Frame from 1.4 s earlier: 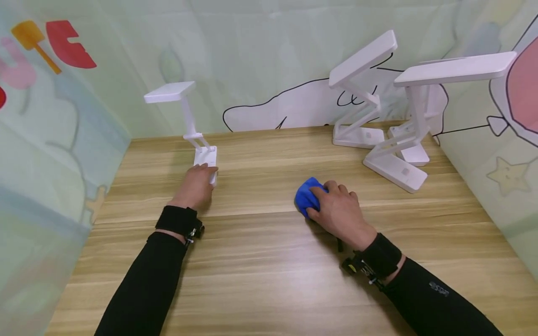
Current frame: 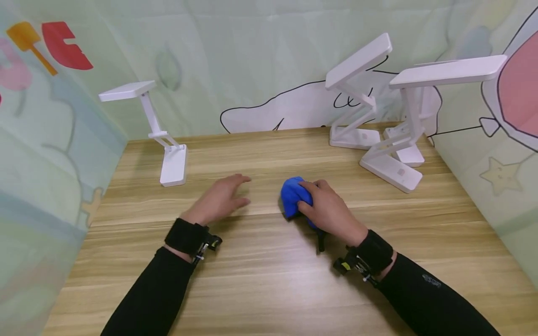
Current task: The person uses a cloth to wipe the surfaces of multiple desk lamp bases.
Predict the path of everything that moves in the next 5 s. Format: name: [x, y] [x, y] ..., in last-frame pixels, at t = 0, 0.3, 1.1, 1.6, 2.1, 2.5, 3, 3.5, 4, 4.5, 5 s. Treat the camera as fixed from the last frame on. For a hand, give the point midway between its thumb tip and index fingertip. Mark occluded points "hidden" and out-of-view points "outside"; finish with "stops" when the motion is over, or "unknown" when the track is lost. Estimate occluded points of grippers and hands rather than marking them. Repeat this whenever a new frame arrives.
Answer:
white folding desk lamp: [414, 127] [414, 127] [414, 127] [414, 127] [413, 127] [395, 129] [354, 138] [326, 138] [302, 146] [296, 142] [296, 142]
blue cloth with black trim: [295, 198] [285, 201] [264, 219] [261, 220] [263, 225] [263, 226] [264, 226] [268, 233] [269, 234] [283, 242] [286, 208]
left hand: [256, 189] [294, 200] [265, 205] [261, 211] [264, 216] [264, 216] [265, 218] [270, 223] [272, 224] [284, 219] [283, 191]
right hand: [304, 192] [289, 189] [355, 175] [373, 173] [374, 177] [362, 181] [336, 187] [318, 191] [296, 200] [294, 193] [291, 194]

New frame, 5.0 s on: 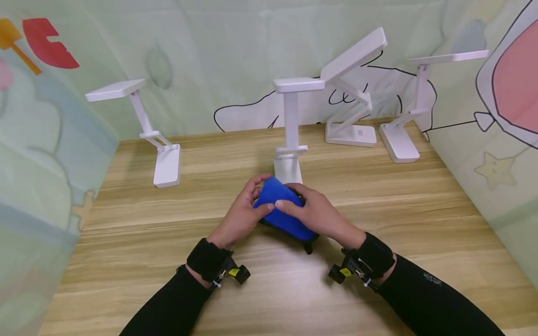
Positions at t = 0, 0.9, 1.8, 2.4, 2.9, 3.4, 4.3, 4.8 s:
blue cloth with black trim: [282, 207] [290, 180] [296, 167] [290, 168] [293, 169] [299, 174] [288, 169] [301, 190]
left hand: [279, 190] [283, 176] [284, 169] stops
right hand: [287, 193] [292, 182] [298, 172] [296, 170] [296, 173] [302, 179] [293, 173] [300, 189]

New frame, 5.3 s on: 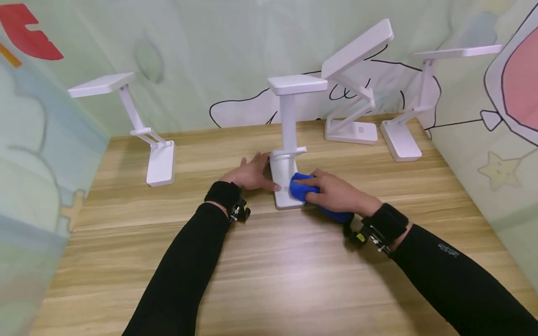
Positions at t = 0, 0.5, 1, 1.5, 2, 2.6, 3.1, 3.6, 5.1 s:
blue cloth with black trim: [303, 189] [317, 177] [311, 186] [326, 213] [298, 172] [292, 176] [296, 177] [294, 177] [305, 209]
right hand: [305, 185] [302, 156] [308, 176] [318, 211] [302, 176] [298, 183] [301, 183] [298, 180] [313, 213]

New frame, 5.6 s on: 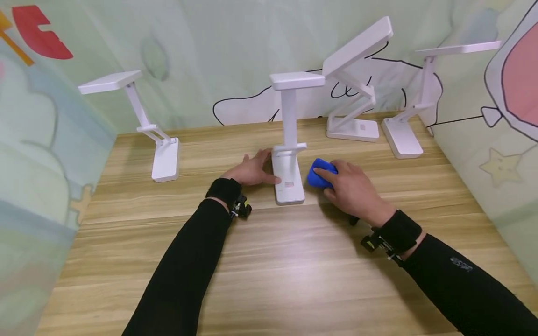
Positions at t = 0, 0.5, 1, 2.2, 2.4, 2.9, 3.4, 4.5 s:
blue cloth with black trim: [321, 175] [311, 196] [285, 193] [291, 171] [288, 169] [301, 167] [273, 177] [274, 181]
left hand: [282, 163] [289, 174] [296, 178] [293, 173] [291, 175] [304, 170] [275, 177] [279, 181]
right hand: [325, 180] [313, 178] [295, 177] [300, 194] stops

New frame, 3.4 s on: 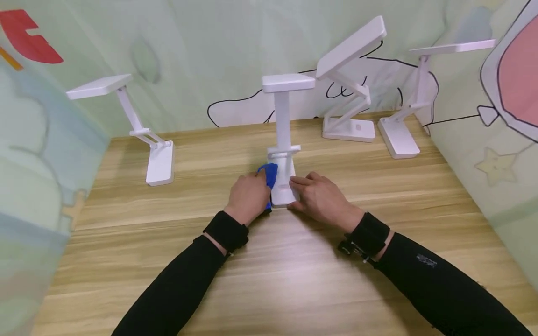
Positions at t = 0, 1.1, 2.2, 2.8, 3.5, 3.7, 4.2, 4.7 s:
blue cloth with black trim: [268, 179] [269, 184] [265, 209] [261, 161] [265, 195] [267, 204] [290, 226] [283, 221]
left hand: [271, 179] [274, 183] [268, 213] [268, 157] [275, 184] [276, 193] [294, 221] [287, 217]

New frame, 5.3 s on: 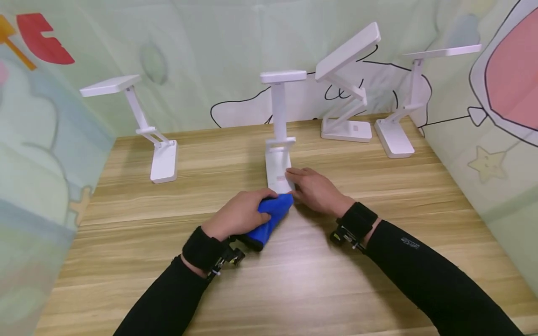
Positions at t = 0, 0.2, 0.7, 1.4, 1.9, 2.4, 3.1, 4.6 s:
white folding desk lamp: [280, 132] [275, 129] [274, 129] [274, 128] [267, 128] [240, 126] [207, 123] [196, 121]
blue cloth with black trim: [271, 217] [268, 211] [280, 187] [298, 191] [295, 194] [293, 195] [292, 194] [274, 188]
left hand: [280, 205] [278, 197] [280, 171] [285, 181] [280, 181] [256, 175] [230, 173] [287, 192]
right hand: [293, 183] [289, 179] [290, 173] [306, 186] [304, 191] [303, 192] [303, 193] [281, 187]

